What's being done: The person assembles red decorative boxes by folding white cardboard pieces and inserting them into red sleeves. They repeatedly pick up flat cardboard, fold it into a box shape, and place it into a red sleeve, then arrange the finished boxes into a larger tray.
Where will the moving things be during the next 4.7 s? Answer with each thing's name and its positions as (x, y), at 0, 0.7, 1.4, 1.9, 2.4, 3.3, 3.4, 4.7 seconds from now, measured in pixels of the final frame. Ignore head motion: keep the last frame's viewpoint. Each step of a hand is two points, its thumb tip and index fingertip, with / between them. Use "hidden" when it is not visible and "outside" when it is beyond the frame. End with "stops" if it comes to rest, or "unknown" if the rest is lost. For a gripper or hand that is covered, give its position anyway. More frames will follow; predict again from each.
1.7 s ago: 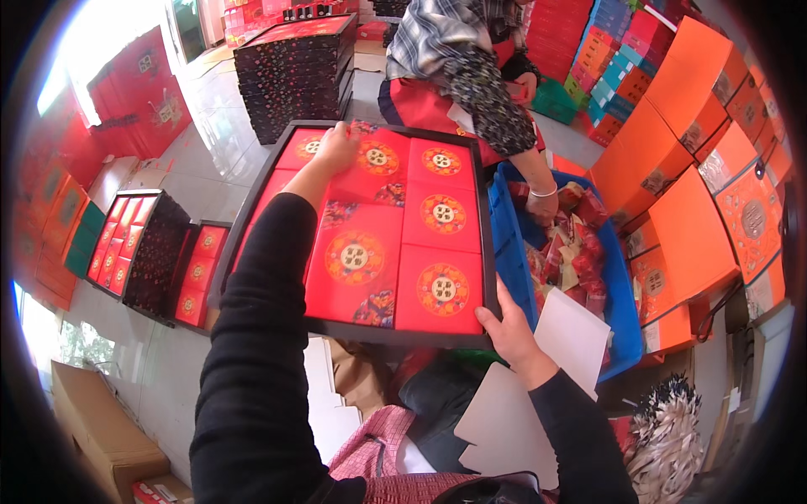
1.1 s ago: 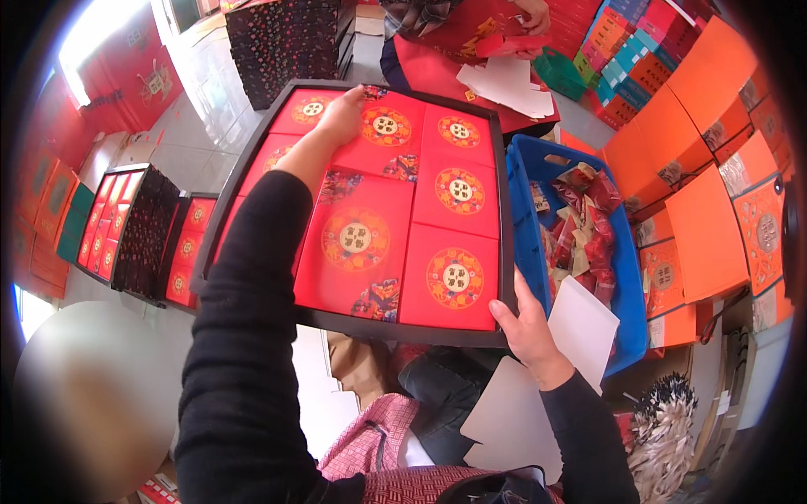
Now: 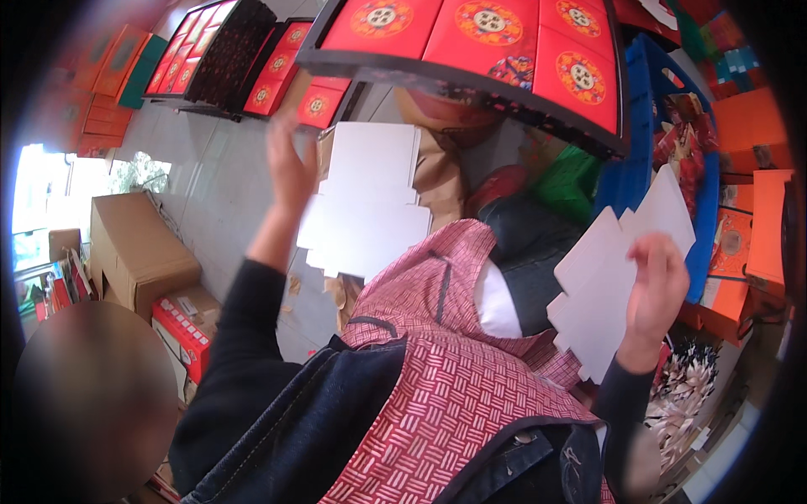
red and white folding cardboard box: (612, 271) (612, 271) (618, 263) (619, 271) (604, 301) (613, 310) (614, 301) hidden
left hand: (312, 136)/(299, 115) (499, 248)/(524, 224) (551, 315)/(556, 314) (555, 311)/(554, 308) (638, 223)/(646, 221) (649, 174)/(650, 167) (645, 183)/(648, 180) (651, 279)/(671, 237)
right hand: (657, 244)/(639, 244) (557, 488)/(558, 476) (560, 333)/(570, 336) (576, 354)/(585, 354) (674, 231)/(677, 222) (671, 234)/(694, 227) (668, 228)/(689, 224) unknown

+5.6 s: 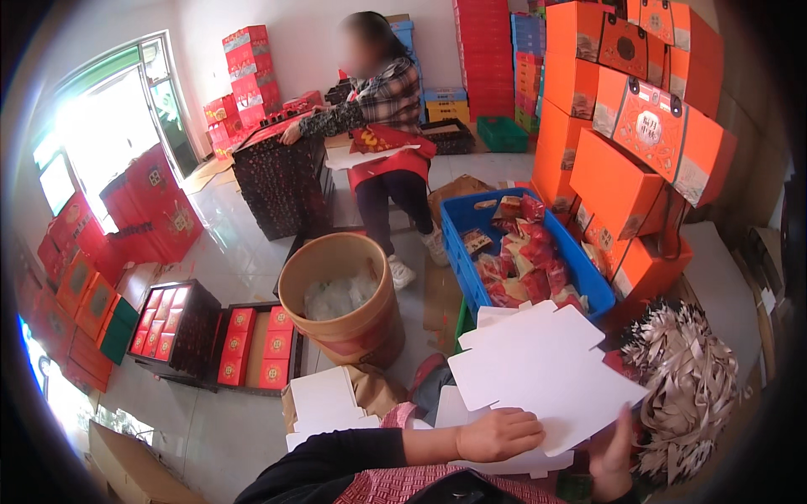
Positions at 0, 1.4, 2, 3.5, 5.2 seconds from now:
red and white folding cardboard box: (545, 372) (502, 402) (494, 422) (492, 442) (488, 428)
left hand: (524, 436)/(533, 432) (474, 427)/(497, 404) (474, 408)/(478, 397) (469, 420)/(468, 414) (464, 391)/(465, 394)
right hand: (636, 401)/(608, 390) (539, 392)/(554, 365) (538, 398)/(518, 381) (484, 402)/(472, 392) unknown

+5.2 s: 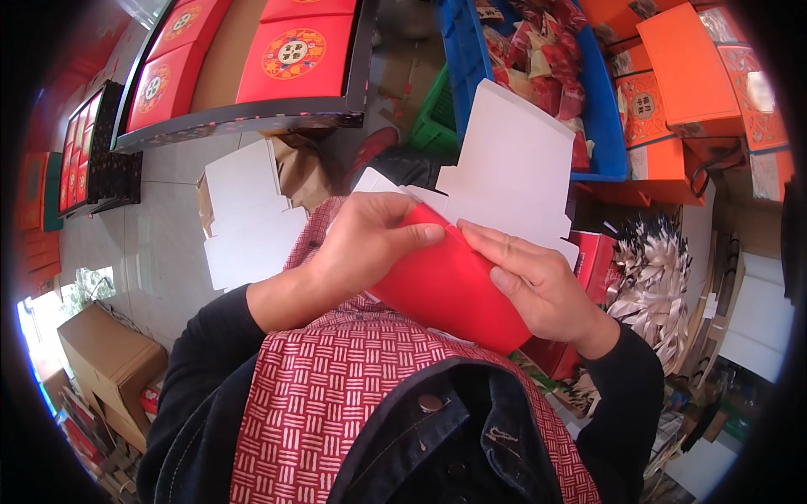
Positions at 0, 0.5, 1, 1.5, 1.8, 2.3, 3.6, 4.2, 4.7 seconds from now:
red and white folding cardboard box: (451, 283) (449, 282) (452, 276) (443, 280) (472, 256) (525, 208) (511, 204) (510, 203) (518, 223)
left hand: (436, 229)/(434, 231) (433, 227)/(432, 232) (440, 225)/(437, 229) (442, 223)/(437, 226) (471, 164)/(463, 167) (505, 326)/(512, 302) (492, 254)/(496, 217) (487, 250)/(494, 221) (492, 285)/(503, 246)

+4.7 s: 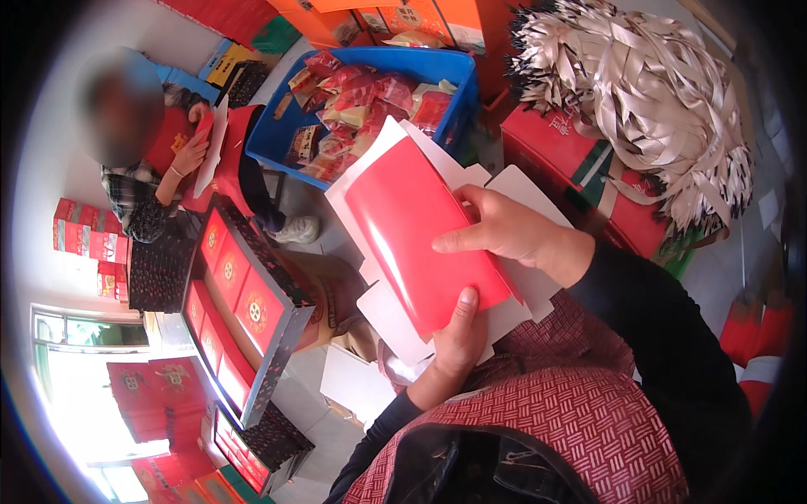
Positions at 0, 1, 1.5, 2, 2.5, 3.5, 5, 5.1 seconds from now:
red and white folding cardboard box: (422, 237) (440, 297) (444, 292) (436, 295) (442, 289) (448, 278) (437, 279) (434, 277)
left hand: (468, 289)/(450, 253) (404, 290)/(353, 252) (392, 268)/(364, 236) (395, 267)/(367, 234) (370, 243)/(383, 230) (368, 228)/(386, 224) (379, 240)/(376, 227) (379, 239)/(372, 226)
right hand: (439, 242)/(438, 212) (454, 244)/(447, 177) (452, 192)/(434, 198) (436, 209)/(429, 200) (441, 191)/(429, 192) (437, 173)/(445, 189) (392, 213)/(380, 212) (392, 213)/(376, 213)

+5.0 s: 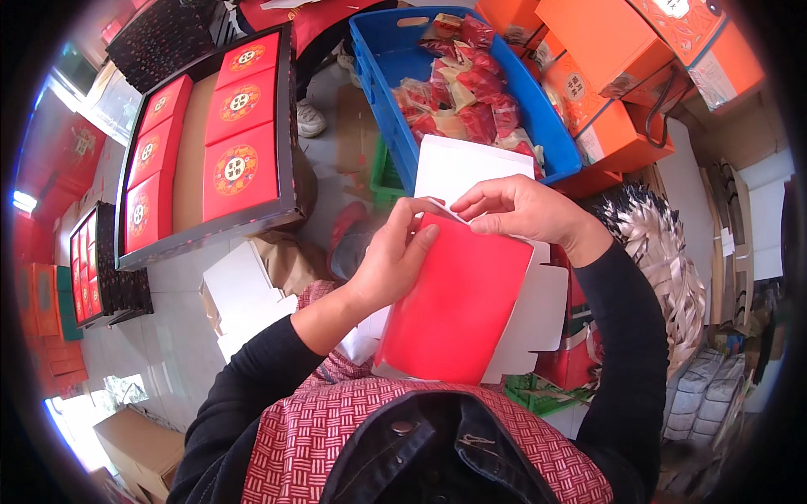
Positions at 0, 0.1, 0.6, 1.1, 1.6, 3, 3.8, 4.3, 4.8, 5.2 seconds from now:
left hand: (431, 228)/(435, 214) (433, 228)/(435, 212) (441, 233)/(449, 211) (434, 229)/(439, 204) (438, 231)/(441, 200) (439, 232)/(438, 203) (437, 233)/(441, 211) (430, 229)/(434, 203) (432, 233)/(436, 201) (434, 234)/(436, 193)
right hand: (474, 226)/(454, 210) (478, 229)/(453, 208) (478, 214)/(454, 197) (479, 207)/(461, 191) (462, 207)/(449, 213) (462, 215)/(451, 207) (489, 233)/(476, 219) (507, 230)/(496, 209) (487, 227)/(480, 212) (485, 220)/(480, 214)

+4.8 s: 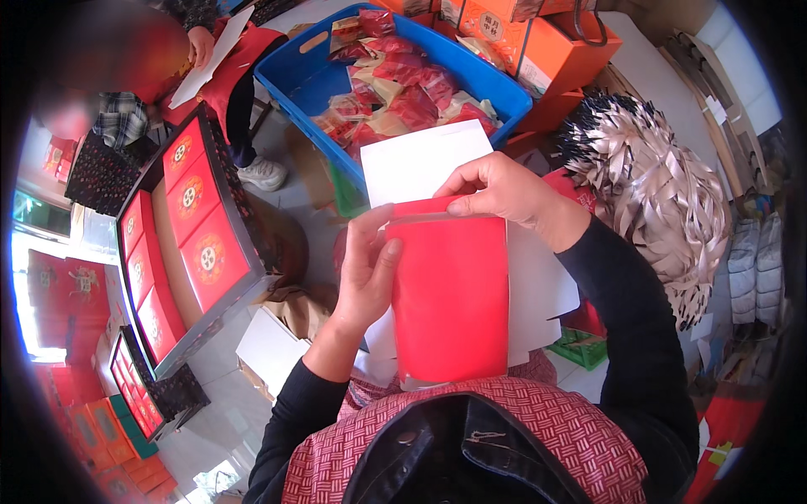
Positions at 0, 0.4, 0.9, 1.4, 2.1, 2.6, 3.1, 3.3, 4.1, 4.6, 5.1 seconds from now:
red and white folding cardboard box: (450, 296) (451, 293) (452, 299) (444, 303) (394, 235) (416, 272) (393, 292) (397, 302) (415, 364) (425, 351) (418, 332)
red snack packet: hidden hidden hidden hidden hidden (463, 137) (492, 182) (479, 256) hidden hidden hidden
left hand: (396, 242)/(388, 210) (399, 242)/(385, 202) (397, 242)/(396, 218) (388, 241)/(389, 223) (292, 227)/(296, 228) (360, 327)/(305, 245) (353, 359)/(307, 298) (356, 364)/(311, 299) (355, 371)/(346, 337) (369, 310)/(380, 283) (365, 293)/(374, 278)
right hand: (449, 211)/(437, 200) (444, 206)/(438, 202) (447, 213)/(439, 210) (474, 224)/(479, 215) (481, 114)/(481, 97) (462, 155)/(443, 131) (509, 190)/(500, 162) (486, 261)/(468, 243) (462, 365)/(486, 300) (467, 310)/(456, 274) (467, 270)/(461, 256)

